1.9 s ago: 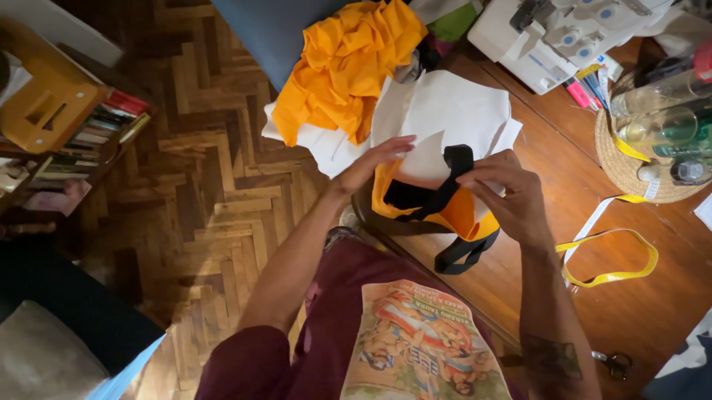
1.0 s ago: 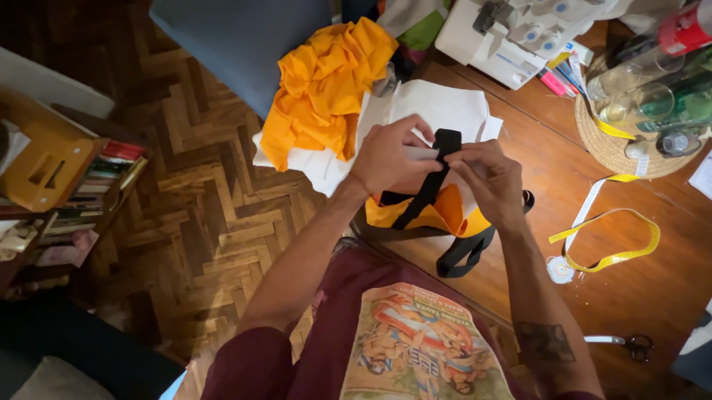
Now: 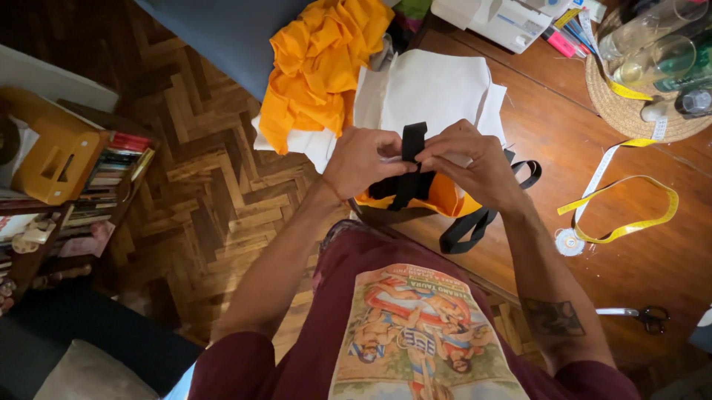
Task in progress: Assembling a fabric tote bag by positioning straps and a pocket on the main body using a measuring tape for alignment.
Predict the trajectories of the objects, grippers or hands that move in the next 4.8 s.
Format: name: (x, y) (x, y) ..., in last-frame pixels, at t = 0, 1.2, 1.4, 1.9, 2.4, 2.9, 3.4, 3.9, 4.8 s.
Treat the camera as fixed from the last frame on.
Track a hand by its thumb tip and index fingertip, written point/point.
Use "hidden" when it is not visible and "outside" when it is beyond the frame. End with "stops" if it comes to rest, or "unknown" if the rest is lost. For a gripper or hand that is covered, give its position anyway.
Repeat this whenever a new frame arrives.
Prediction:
orange and white fabric tote bag: (436, 191) (440, 165) (440, 164) (436, 176) (441, 178) (429, 184) (433, 186) (431, 184) (443, 168)
left hand: (413, 172)/(403, 160) (414, 156)/(402, 149) (413, 158)/(403, 151) (411, 158)/(403, 153) (415, 157)/(404, 154) (409, 159)/(404, 153) (404, 155)/(412, 150) (412, 157)/(408, 155) (377, 165)/(400, 140)
right hand: (426, 162)/(417, 161) (431, 169)/(434, 167) (427, 170)/(431, 167) (416, 166)/(421, 164) (424, 157)/(426, 154) (433, 151)/(423, 151) (435, 152)/(426, 156) (428, 156)/(429, 149) (583, 196)/(585, 181)

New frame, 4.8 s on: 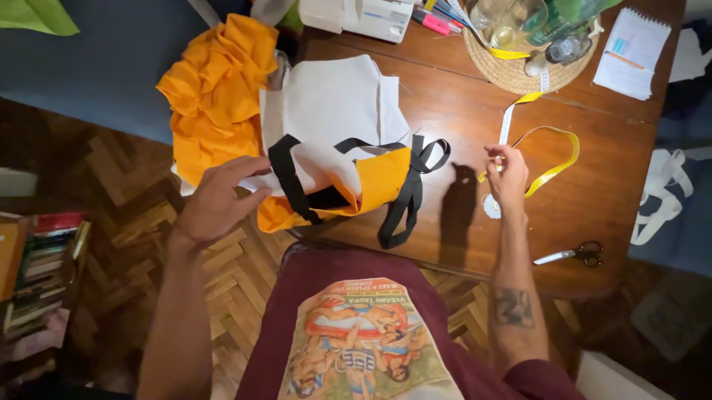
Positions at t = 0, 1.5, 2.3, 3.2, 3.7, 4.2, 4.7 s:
orange and white fabric tote bag: (332, 178) (284, 196) (284, 199) (302, 191) (303, 182) (308, 178) (330, 192)
black webbing strap: (281, 162) (285, 123) (268, 132) (276, 134) (273, 141) (269, 164) (292, 174)
yellow and white measuring tape: (523, 139) (351, 118) (340, 124) (361, 122) (389, 122) (455, 128) (426, 113)
left hand: (265, 192)/(279, 163) (276, 165)/(273, 142) (255, 162)/(263, 150) (273, 178)/(258, 133) (272, 176)/(267, 145) (274, 187)/(266, 153) (294, 198)/(287, 164)
right hand: (490, 162)/(487, 149) (263, 164)/(268, 151) (262, 171)/(254, 121) (281, 164)/(286, 113) (324, 158)/(314, 116) (493, 118)/(497, 110) (354, 184)/(347, 141)

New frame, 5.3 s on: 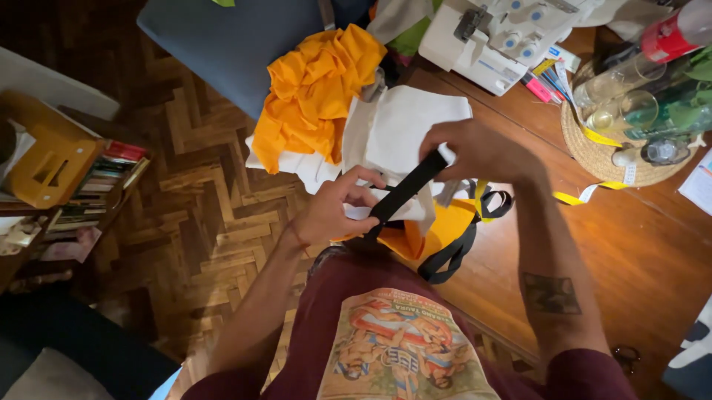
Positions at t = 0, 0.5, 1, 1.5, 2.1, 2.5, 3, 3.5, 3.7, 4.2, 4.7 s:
orange and white fabric tote bag: (423, 217) (418, 218) (420, 215) (419, 205) (406, 213) (398, 219) (407, 221) (413, 211) stops
black webbing strap: (414, 181) (495, 177) (446, 152) (431, 140) (423, 147) (413, 144) (411, 157) (394, 146) (393, 147) (397, 152) (387, 168)
yellow and white measuring tape: (567, 198) (557, 184) (607, 191) (609, 197) (577, 199) (559, 197) (562, 198) (563, 198) (566, 200) (566, 196) (567, 192)
left hand: (377, 226)/(383, 185) (370, 220)/(391, 194) (397, 213)/(399, 198) (421, 165)/(408, 168) (418, 147)/(428, 151) (399, 150)/(418, 140) (398, 217)/(398, 185) (398, 189)/(388, 180) (399, 190)/(396, 178) (396, 200)/(396, 185) (399, 198)/(394, 189)
right hand: (433, 181)/(422, 157) (573, 182)/(587, 165) (484, 190)/(482, 181) (491, 183)/(488, 143) (412, 217)/(410, 194) (388, 208)/(397, 167) (393, 205)/(409, 196) (428, 216)/(427, 176) (449, 210)/(450, 199) (392, 193)/(431, 184) (401, 195)/(384, 161)

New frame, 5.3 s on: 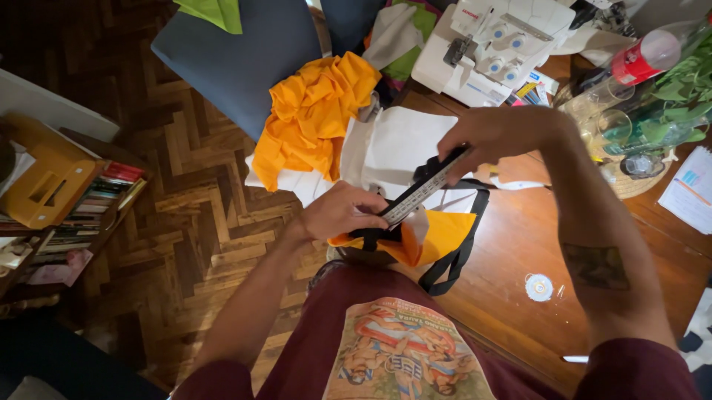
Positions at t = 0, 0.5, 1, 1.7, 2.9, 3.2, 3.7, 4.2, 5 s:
orange and white fabric tote bag: (414, 228) (415, 228) (419, 229) (419, 229) (446, 236) (446, 236) (446, 236) (446, 236) (414, 221)
black webbing strap: (423, 181) (457, 179) (468, 180) (466, 172) (476, 203) (478, 199) (482, 197) (472, 162) (480, 167)
yellow and white measuring tape: (489, 181) (484, 181) (492, 184) (477, 182) (507, 203) (594, 186) (552, 203) (581, 179) (574, 198)
left hand: (390, 229)/(389, 219) (372, 230)/(373, 226) (365, 228)/(370, 226) (369, 231)/(375, 226) (480, 200)/(474, 196) (476, 202)/(473, 197) (468, 197)/(471, 195) (454, 161)/(455, 165) (460, 160)/(464, 161)
right hand: (451, 185)/(450, 178) (537, 168)/(536, 174) (554, 169)/(553, 177) (520, 165)/(504, 159) (481, 206)/(484, 196) (481, 202)/(480, 187) (510, 204)/(512, 201) (694, 170)/(700, 164) (384, 197)/(385, 172)

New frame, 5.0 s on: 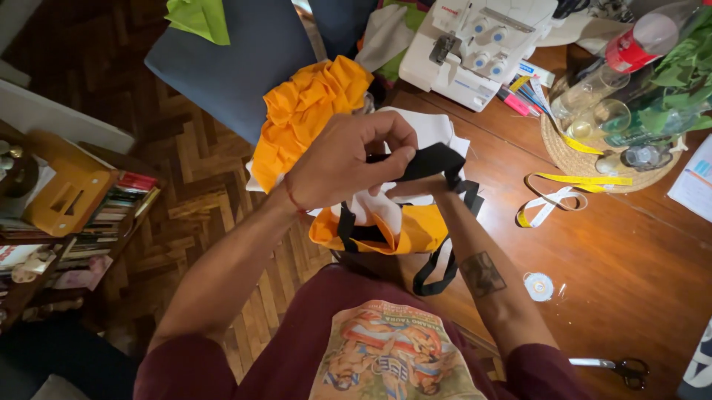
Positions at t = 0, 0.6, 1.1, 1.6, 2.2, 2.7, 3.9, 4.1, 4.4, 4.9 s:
orange and white fabric tote bag: (384, 218) (397, 229) (399, 216) (394, 216) (394, 217) (406, 206) (403, 221) (401, 221) stops
black webbing strap: (428, 161) (435, 216) (405, 224) (404, 223) (403, 223) (412, 204) (429, 184) (427, 183) (423, 183) (410, 179)
left hand: (407, 155)/(413, 156) (435, 213)/(439, 207) (404, 198)/(393, 190) (403, 193)/(393, 189) (400, 190)/(395, 188) (425, 173)/(414, 165) (433, 211)/(419, 207) (432, 210)/(417, 205) (428, 209)/(412, 209) (419, 208)/(402, 211)
right hand: (369, 196)/(372, 172) (423, 197)/(435, 178) (408, 196)/(405, 199) (411, 199)/(403, 201) (413, 203)/(406, 208) (415, 204)/(418, 204) (431, 209)/(439, 207) stops

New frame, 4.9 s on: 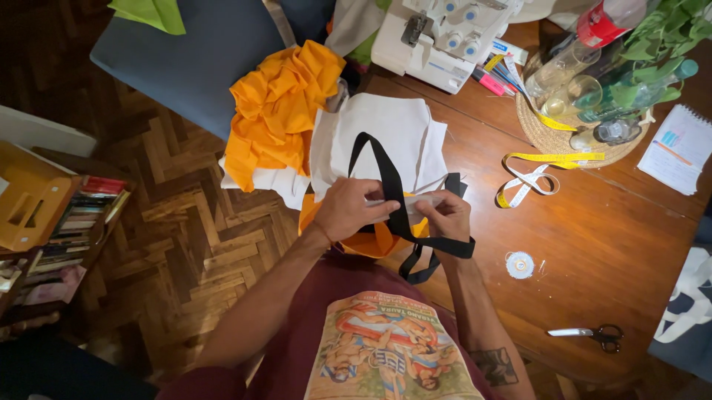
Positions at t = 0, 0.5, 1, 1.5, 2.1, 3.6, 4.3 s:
orange and white fabric tote bag: (374, 228) (380, 221) (378, 230) (374, 217) (373, 211) (378, 223) (377, 232)
black webbing strap: (388, 173) (388, 171) (401, 181) (411, 163) (393, 136) (382, 163) (392, 172)
left hand: (400, 204)/(382, 207) (396, 197)/(376, 204) (407, 218)/(392, 216) (344, 171)/(344, 135) (356, 202)/(352, 188) (408, 222)/(389, 195) (399, 221)/(389, 220)
right hand: (413, 204)/(422, 198) (389, 284)/(384, 254) (405, 225)/(417, 222) (409, 223)/(414, 222) (434, 205)/(436, 203) (401, 211)/(401, 211) (389, 219)/(397, 205)

